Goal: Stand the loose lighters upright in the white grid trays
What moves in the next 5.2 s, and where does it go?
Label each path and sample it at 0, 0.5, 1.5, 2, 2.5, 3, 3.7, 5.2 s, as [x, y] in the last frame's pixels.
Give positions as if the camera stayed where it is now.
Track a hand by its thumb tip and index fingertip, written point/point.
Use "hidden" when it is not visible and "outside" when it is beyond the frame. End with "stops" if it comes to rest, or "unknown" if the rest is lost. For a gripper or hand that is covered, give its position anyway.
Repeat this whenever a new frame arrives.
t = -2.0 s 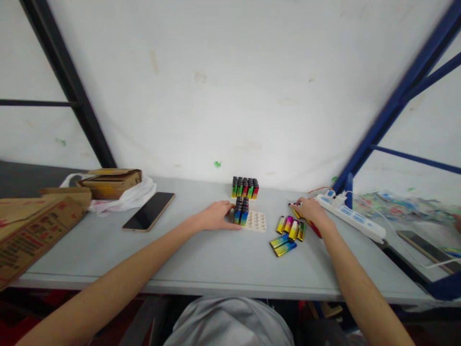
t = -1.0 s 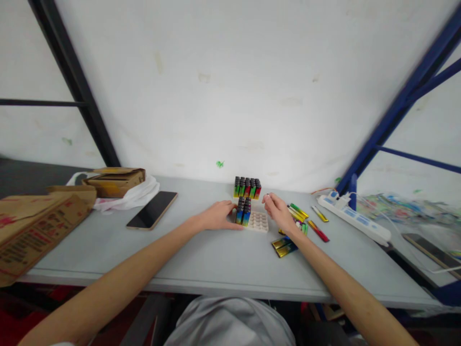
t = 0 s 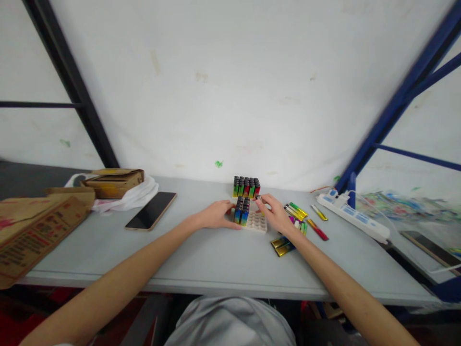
green and gold lighter: [298, 210] [298, 210] [296, 209] [279, 198] [268, 203] [270, 206] [270, 203] [252, 209]
right hand: [258, 201]/[257, 207] [252, 206]/[256, 212] [294, 206]/[293, 205] [279, 194]/[276, 192] [259, 202]/[263, 209] [261, 203]/[268, 212] [261, 200]/[266, 209] [288, 209]/[289, 209]

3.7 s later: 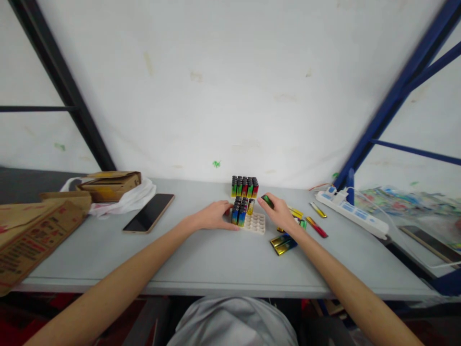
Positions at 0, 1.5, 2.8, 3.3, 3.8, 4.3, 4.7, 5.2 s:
green and gold lighter: [269, 202] [250, 208] [250, 208] [250, 208] [250, 208] [250, 208] hidden hidden
silver and gold lighter: [294, 212] [290, 209] [269, 204] [264, 204] [253, 214] stops
right hand: [259, 199]/[265, 208] [287, 208]/[288, 207] [266, 197]/[272, 211] [265, 194]/[258, 207] [255, 207]/[256, 207] stops

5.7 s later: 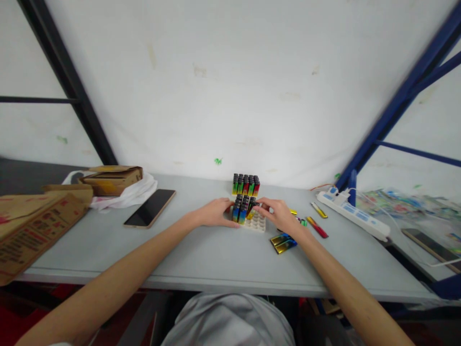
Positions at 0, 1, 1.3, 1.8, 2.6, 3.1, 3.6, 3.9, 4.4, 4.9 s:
silver and gold lighter: [292, 211] [292, 211] [292, 211] [282, 206] [265, 204] [267, 200] [255, 214] [251, 215] stops
right hand: [254, 208]/[253, 206] [252, 210]/[260, 217] [277, 203]/[277, 205] [281, 208]/[280, 208] [258, 203]/[270, 213] [260, 199]/[267, 209] [255, 208]/[263, 218] [250, 214]/[258, 219] [245, 219]/[254, 223] [316, 198]/[320, 196]

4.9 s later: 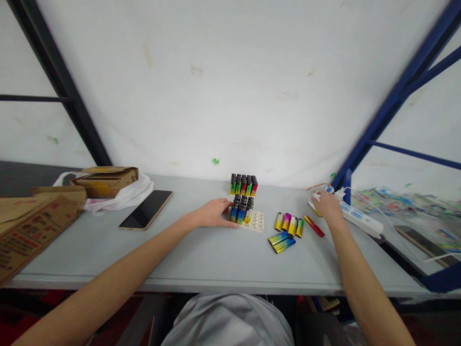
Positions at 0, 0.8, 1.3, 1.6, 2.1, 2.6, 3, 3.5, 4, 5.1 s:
silver and gold lighter: [315, 208] [264, 204] [262, 207] [261, 204] [252, 218] [248, 219] [249, 218] [242, 217] stops
blue and gold lighter: [285, 245] [285, 245] [285, 245] [285, 245] [285, 245] [285, 245] [285, 245] [285, 245] [287, 225] [269, 191]
blue and gold lighter: [278, 237] [278, 237] [278, 237] [278, 237] [278, 237] [278, 237] [278, 237] [278, 237] [274, 222] [270, 223]
left hand: [239, 227]/[231, 214] [239, 227]/[233, 214] [239, 228]/[232, 214] [238, 228]/[233, 214] [239, 228]/[232, 214] [239, 228]/[233, 214] [239, 227]/[233, 213] [239, 227]/[232, 214] [240, 228]/[232, 214] [229, 229]/[226, 214]
right hand: [313, 198]/[317, 196] [261, 191]/[263, 210] [259, 196]/[265, 213] [263, 195]/[257, 204] [252, 212]/[259, 214] [245, 216]/[256, 218] [246, 218]/[253, 219] [278, 228]/[275, 207] [284, 227]/[278, 212] [263, 189]/[264, 188]

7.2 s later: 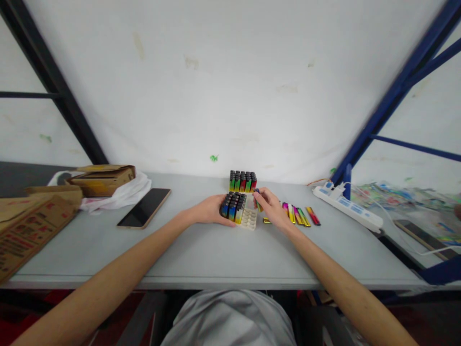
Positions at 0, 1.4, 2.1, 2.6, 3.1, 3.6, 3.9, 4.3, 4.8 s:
magenta and gold lighter: [297, 215] [297, 215] [297, 215] [295, 211] [281, 207] [264, 202] [265, 201] [257, 203] [250, 206]
right hand: [255, 193]/[254, 199] [290, 197]/[292, 197] [297, 207]/[303, 207] [289, 204]/[291, 208] unknown

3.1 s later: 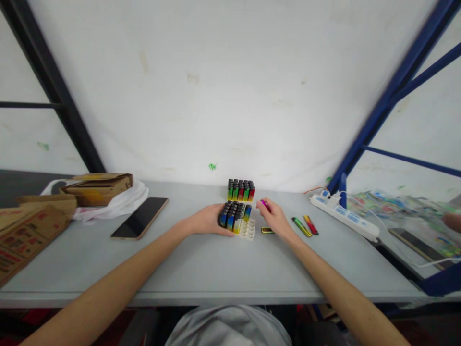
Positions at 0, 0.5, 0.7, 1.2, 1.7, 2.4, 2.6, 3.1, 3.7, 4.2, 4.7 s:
magenta and gold lighter: [279, 216] [262, 211] [263, 210] [255, 212] [248, 215] stops
red and gold lighter: [310, 225] [310, 225] [310, 225] [310, 225] [310, 225] [310, 225] [310, 225] [310, 225] [310, 225] [310, 225] [292, 221]
green and gold lighter: [302, 227] [302, 227] [302, 227] [302, 227] [302, 227] [302, 227] [302, 227] [302, 227] [302, 227] [302, 227] [291, 227]

